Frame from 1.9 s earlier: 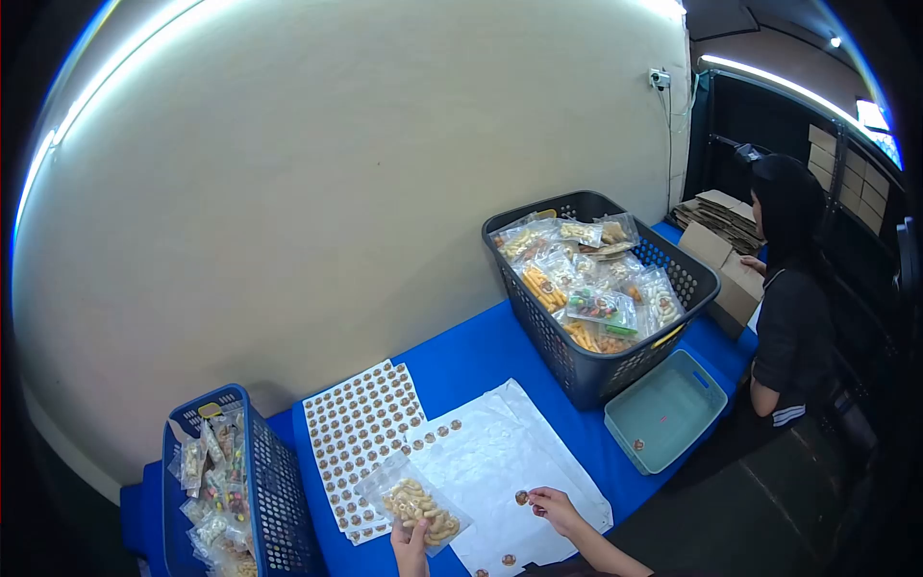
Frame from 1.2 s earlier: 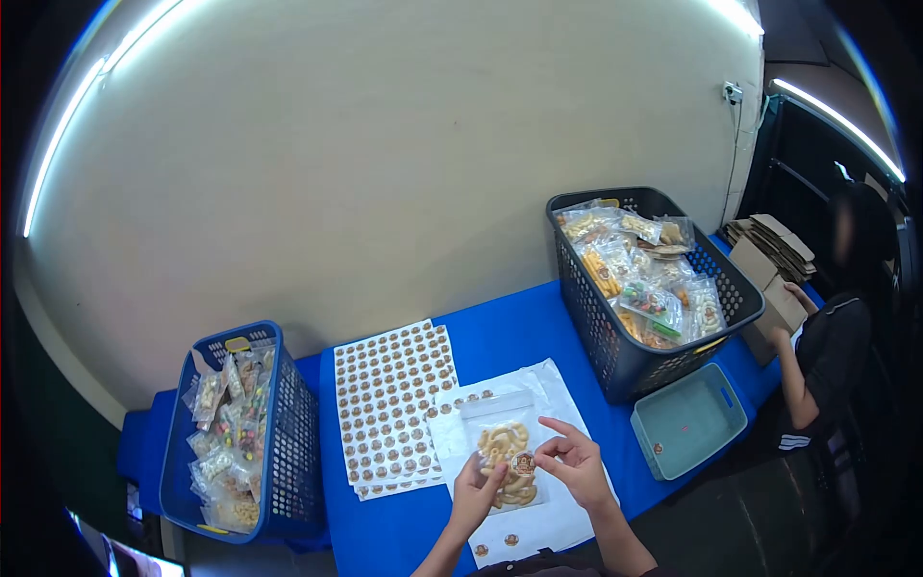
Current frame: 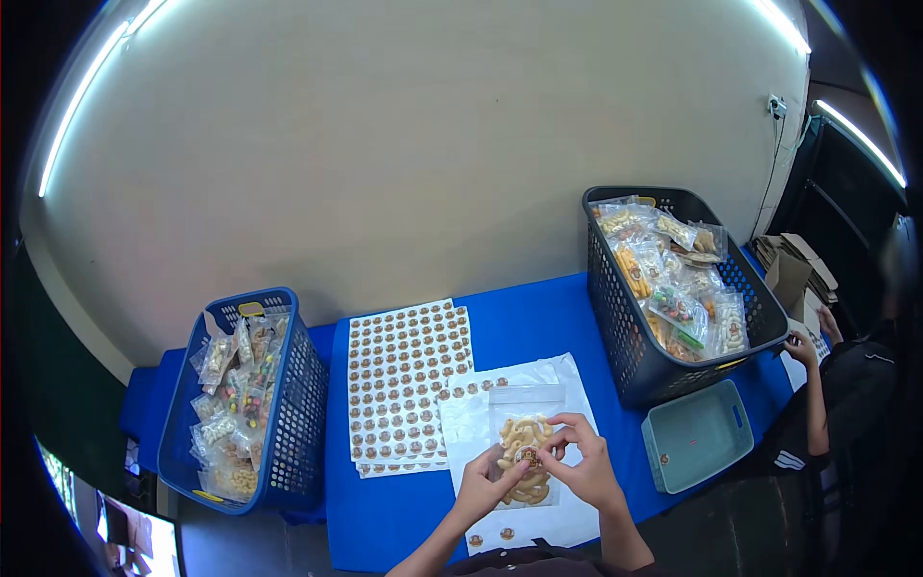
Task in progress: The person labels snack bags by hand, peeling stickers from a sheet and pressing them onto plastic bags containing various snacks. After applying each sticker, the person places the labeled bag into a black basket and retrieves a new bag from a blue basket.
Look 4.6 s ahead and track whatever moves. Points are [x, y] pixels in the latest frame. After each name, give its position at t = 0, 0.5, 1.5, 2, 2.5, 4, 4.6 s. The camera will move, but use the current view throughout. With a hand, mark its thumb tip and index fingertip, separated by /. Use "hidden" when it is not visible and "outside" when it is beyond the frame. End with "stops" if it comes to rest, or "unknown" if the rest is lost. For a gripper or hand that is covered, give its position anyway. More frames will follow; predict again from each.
clear bag of pale curled snacks: [526, 449] [528, 453] [501, 473] [490, 487] [505, 481] [510, 480] [489, 475]
round brown sticker: [528, 456] [529, 462] [503, 479] [493, 491] [507, 488] [509, 486] [489, 484]
left hand: [525, 464]/[522, 450] [529, 470]/[524, 456] [496, 484]/[497, 471] [491, 504]/[483, 477] [503, 501]/[499, 482] [502, 495]/[495, 489] [477, 487]/[477, 482]
right hand: [542, 455]/[552, 425] [553, 459]/[579, 418] [509, 492]/[513, 472] [495, 491]/[499, 487] [511, 480]/[512, 479] [511, 490]/[512, 477] [494, 494]/[494, 471]

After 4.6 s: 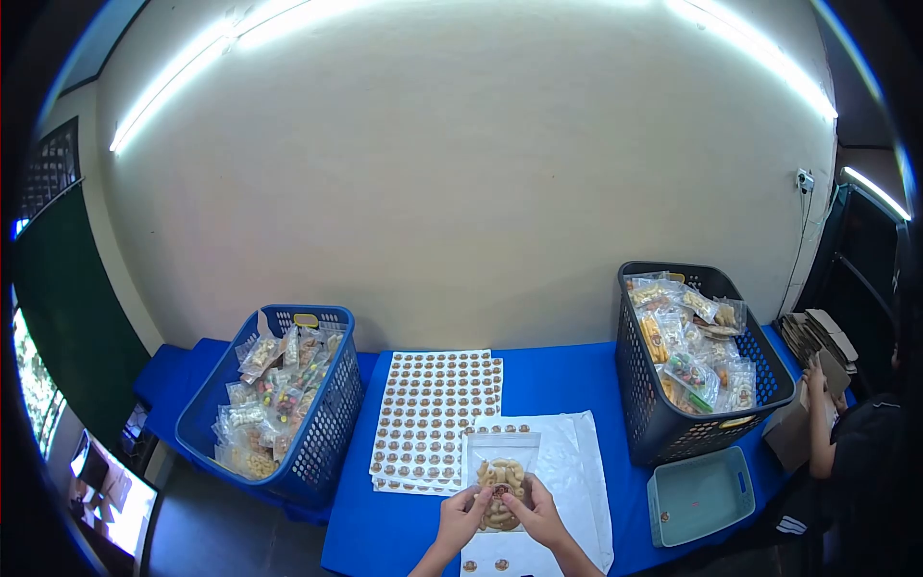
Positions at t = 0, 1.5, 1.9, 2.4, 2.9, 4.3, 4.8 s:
clear bag of pale curled snacks: [502, 483] [450, 507] [432, 496] [479, 475] [478, 508] [440, 497] [446, 494]
left hand: [489, 492]/[489, 491] [461, 478]/[464, 479] [422, 459]/[427, 468] [494, 494]/[490, 481] [480, 486]/[477, 487] [423, 463]/[429, 476] [422, 463]/[434, 476]
right hand: [504, 498]/[507, 479] [476, 496]/[482, 494] [462, 507]/[469, 505] [494, 490]/[498, 488] [485, 496]/[492, 492] [468, 507]/[471, 506] [473, 521]/[476, 513]

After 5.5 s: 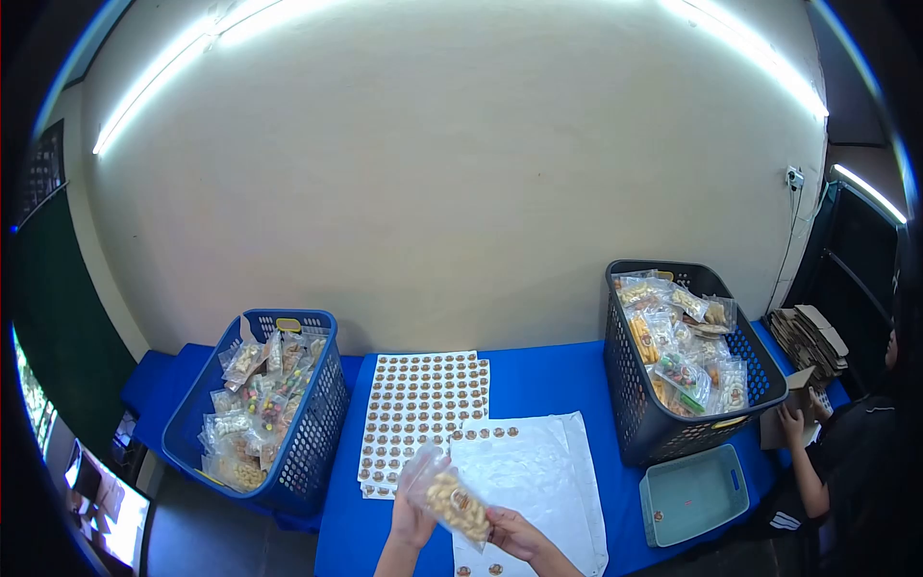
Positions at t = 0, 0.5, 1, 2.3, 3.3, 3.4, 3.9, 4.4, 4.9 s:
clear bag of pale curled snacks: [450, 499] [477, 476] [470, 476] [693, 391] stops
round brown sticker: [459, 501] [477, 484] [469, 485] hidden hidden hidden hidden hidden hidden
clear bag of brown square snacks: hidden hidden hidden hidden [268, 453] [269, 444] [312, 408] [507, 471] [477, 497]
left hand: [404, 470]/[435, 460] [457, 494]/[462, 484] [465, 499]/[470, 494] [281, 410]/[280, 405] [276, 444]/[266, 443] [275, 440]/[266, 437] [299, 437]/[296, 431] [484, 527]/[479, 504] [475, 500]/[476, 495]
right hand: [489, 511]/[471, 513] [486, 516]/[478, 513] [488, 519]/[485, 516] [596, 496]/[590, 494] [530, 517]/[527, 515] [531, 518]/[527, 516] [533, 507]/[527, 509] [509, 495]/[508, 484] [498, 504]/[494, 508]

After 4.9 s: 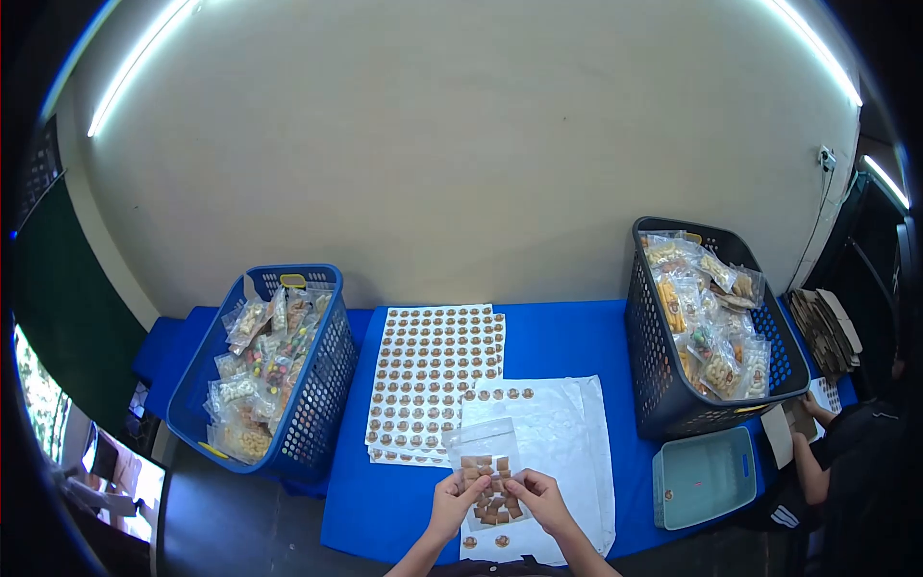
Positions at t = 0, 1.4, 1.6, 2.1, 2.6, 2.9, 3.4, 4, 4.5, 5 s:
clear bag of brown square snacks: [487, 476] [450, 449] [447, 454] [452, 452] [451, 453] [450, 453] [450, 453] [453, 455] [449, 462] [494, 461]
round brown sticker: [528, 392] [528, 392] [528, 392] [528, 392] [528, 392] [528, 392] [530, 393] [531, 393] [510, 397] [502, 473]
left hand: [485, 480]/[487, 473] [455, 451]/[457, 448] [450, 457]/[452, 452] [455, 456]/[459, 452] [454, 455]/[457, 451] [454, 456]/[455, 451] [454, 455]/[455, 451] [456, 459]/[458, 456] [454, 465]/[453, 457] [489, 469]/[487, 455]
right hand: [510, 485]/[505, 488] [523, 411]/[534, 392] [523, 412]/[533, 391] [524, 412]/[533, 393] [526, 411]/[530, 395] [524, 411]/[525, 396] [530, 394]/[530, 393] [532, 394]/[534, 394] [513, 405]/[513, 403] [515, 479]/[510, 476]

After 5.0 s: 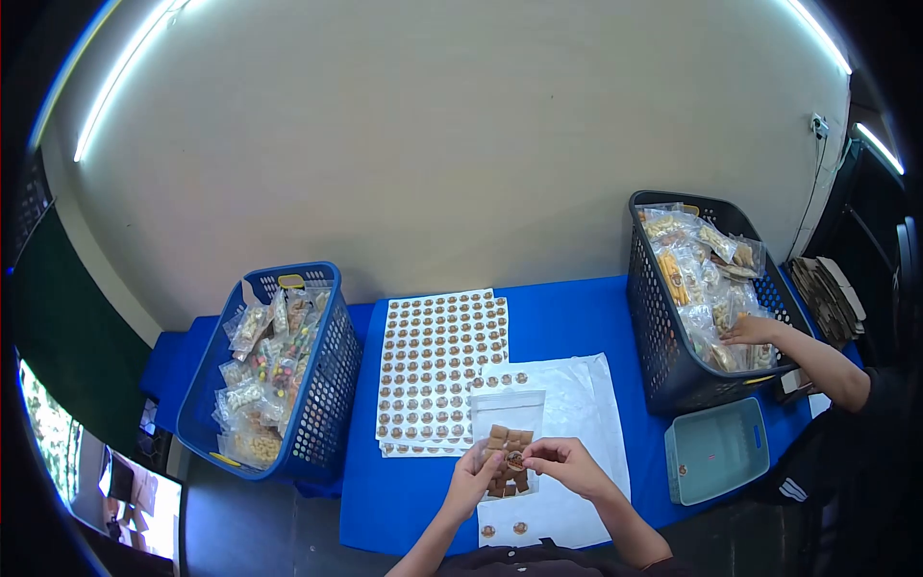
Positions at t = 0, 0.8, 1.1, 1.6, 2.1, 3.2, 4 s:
clear bag of brown square snacks: [506, 447] [499, 457] [509, 461] [509, 464] [510, 470] [499, 460] [508, 468]
round brown sticker: [515, 459] [530, 453] [514, 475] stops
left hand: [502, 455]/[499, 441] [499, 469]/[497, 452] [494, 466]/[508, 457] [492, 466]/[508, 460] [500, 474]/[509, 461] [486, 467]/[497, 456] [500, 478]/[505, 461]
right hand: [529, 463]/[523, 460] [542, 456]/[544, 454] [528, 475]/[534, 459] [529, 479]/[546, 458] [525, 479]/[541, 458] [519, 486]/[522, 480] [521, 480]/[526, 479]

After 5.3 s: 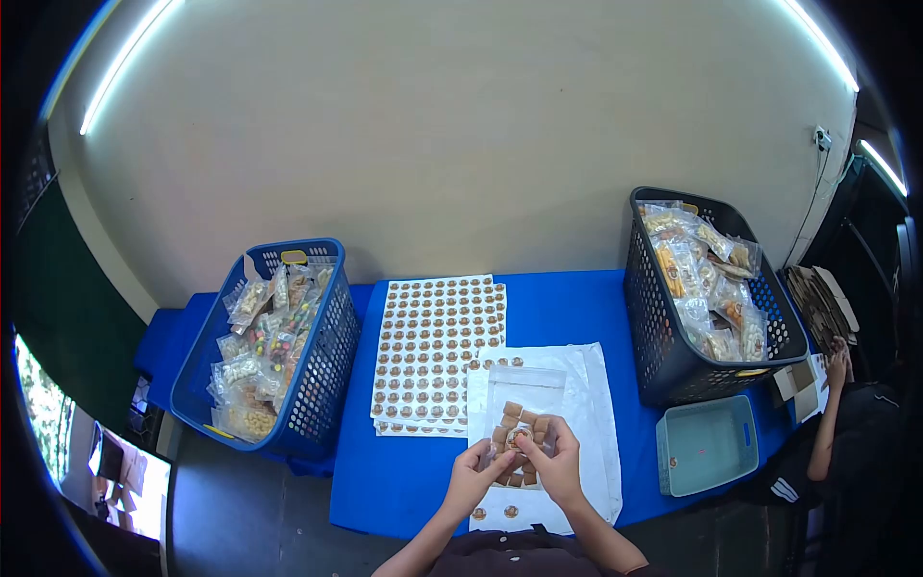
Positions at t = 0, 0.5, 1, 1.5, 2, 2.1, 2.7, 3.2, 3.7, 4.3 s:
clear bag of brown square snacks: [521, 430] [519, 431] [518, 434] [543, 444] [528, 450] [512, 451] [390, 429] [381, 441] [358, 425] [347, 445]
round brown sticker: [518, 437] [519, 439] [519, 443] [545, 451] [530, 458] [513, 459] [391, 437] [380, 447] [359, 430] [344, 451]
left hand: [512, 453]/[512, 446] [512, 451]/[511, 441] [511, 450]/[508, 450] [532, 456]/[533, 457] [517, 465]/[520, 459] [501, 464]/[504, 459] [380, 436]/[391, 436] [374, 438]/[382, 439] [347, 438]/[360, 431] [321, 405]/[332, 411]
right hand: [524, 439]/[533, 423] [527, 433]/[525, 429] [526, 438]/[525, 433] [556, 441]/[550, 436] [538, 453]/[536, 446] [523, 453]/[522, 445] [395, 441]/[401, 425] [383, 456]/[392, 440] [364, 421]/[368, 419] [347, 454]/[356, 443]

